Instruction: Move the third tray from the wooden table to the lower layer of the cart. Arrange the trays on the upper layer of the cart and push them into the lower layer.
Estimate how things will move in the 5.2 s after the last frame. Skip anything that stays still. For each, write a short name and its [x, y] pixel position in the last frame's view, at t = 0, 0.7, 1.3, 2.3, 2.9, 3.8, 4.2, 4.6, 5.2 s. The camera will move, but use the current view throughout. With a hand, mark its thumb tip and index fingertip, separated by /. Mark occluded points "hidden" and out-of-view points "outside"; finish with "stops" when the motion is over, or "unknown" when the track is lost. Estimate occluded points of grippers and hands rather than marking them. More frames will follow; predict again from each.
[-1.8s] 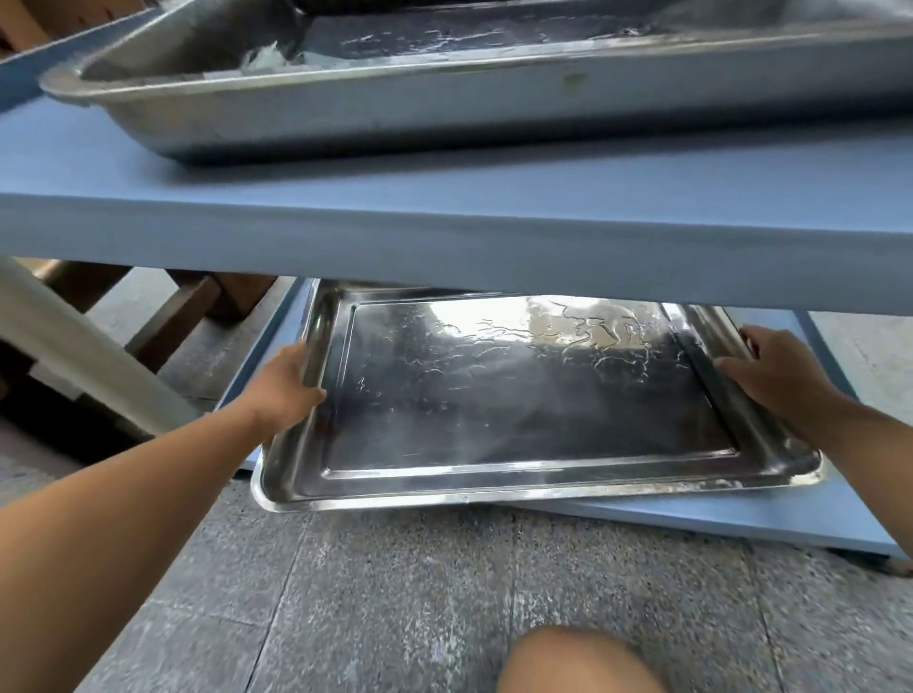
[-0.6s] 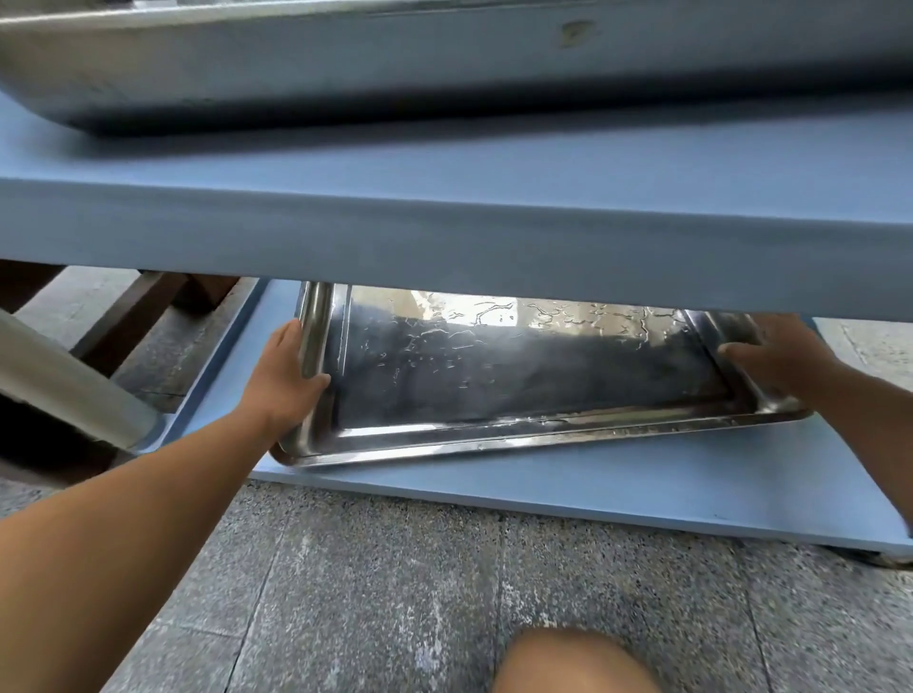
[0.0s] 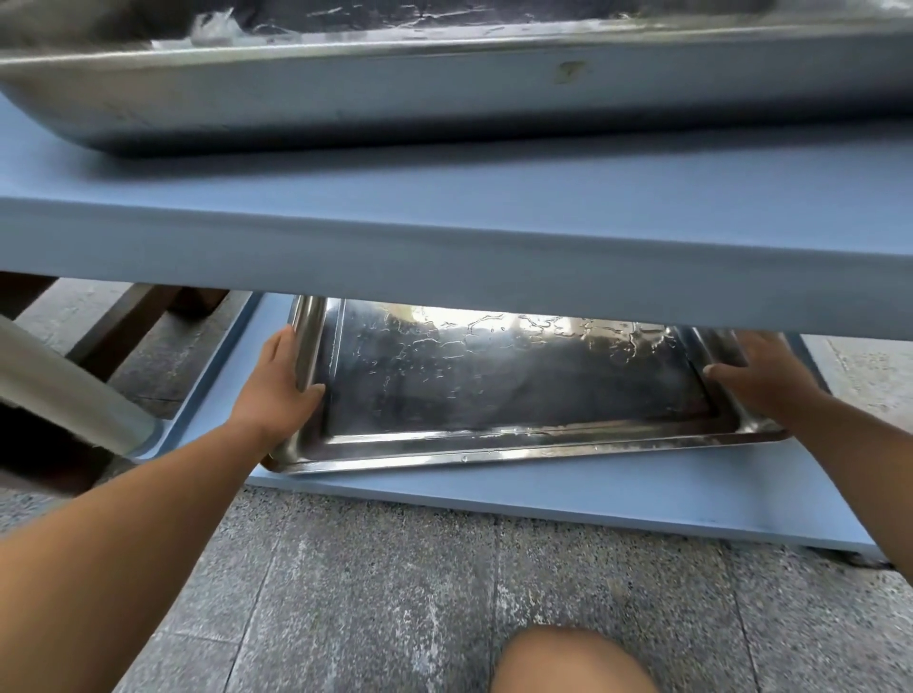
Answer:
stainless steel tray: [516, 372] [508, 369] [559, 341] stops
left hand: [324, 386]/[295, 325] [327, 392]/[293, 346] [266, 513]/[256, 465] unknown
right hand: [708, 376]/[722, 347] [717, 399]/[729, 361] [751, 573]/[726, 505] unknown

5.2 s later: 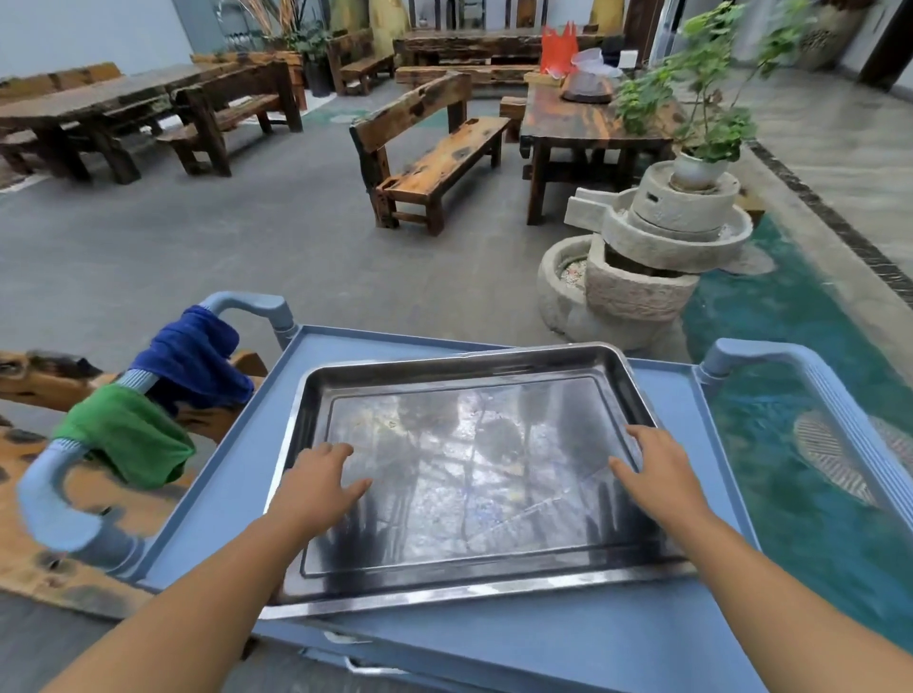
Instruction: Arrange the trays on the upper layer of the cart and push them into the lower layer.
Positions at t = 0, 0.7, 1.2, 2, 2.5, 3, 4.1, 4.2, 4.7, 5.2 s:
stainless steel tray: [345, 637] [345, 637] [345, 637] [345, 637] [345, 637] [345, 637] [345, 637] [345, 637] [345, 637] [445, 613]
left hand: [371, 476]/[352, 446] [281, 471]/[283, 453] [294, 440]/[294, 417] [299, 424]/[299, 402] [294, 423]/[295, 401] [296, 421]/[296, 397] outside/[302, 683] outside [338, 655]/[341, 634] [363, 577]/[343, 561]
right hand: [612, 462]/[628, 433] [682, 471]/[672, 438] [687, 489]/[685, 459] [684, 513]/[687, 482] [678, 514]/[681, 483] [676, 514]/[681, 484] outside outside [507, 681]/[521, 654] [565, 595]/[588, 586]

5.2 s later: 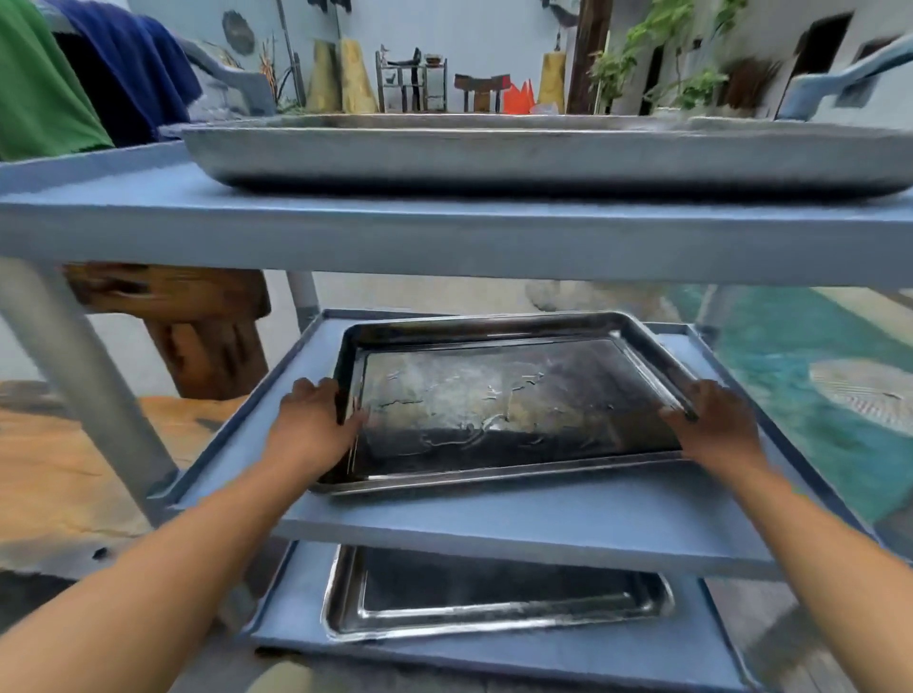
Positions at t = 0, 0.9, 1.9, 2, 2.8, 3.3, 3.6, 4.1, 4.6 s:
left hand: [364, 413]/[334, 399] [318, 418]/[324, 410] [317, 418]/[323, 385] [316, 417]/[322, 387] [370, 510]/[374, 492] [420, 603]/[427, 577] [425, 590]/[414, 569] [383, 576]/[366, 550] [370, 587]/[352, 556]
right hand: [662, 412]/[690, 403] [731, 437]/[733, 427] [736, 457]/[737, 445] [736, 459]/[737, 447] [667, 510]/[665, 472] [577, 634]/[561, 607] [580, 618]/[575, 587] [608, 582]/[622, 559] [610, 585]/[634, 547]

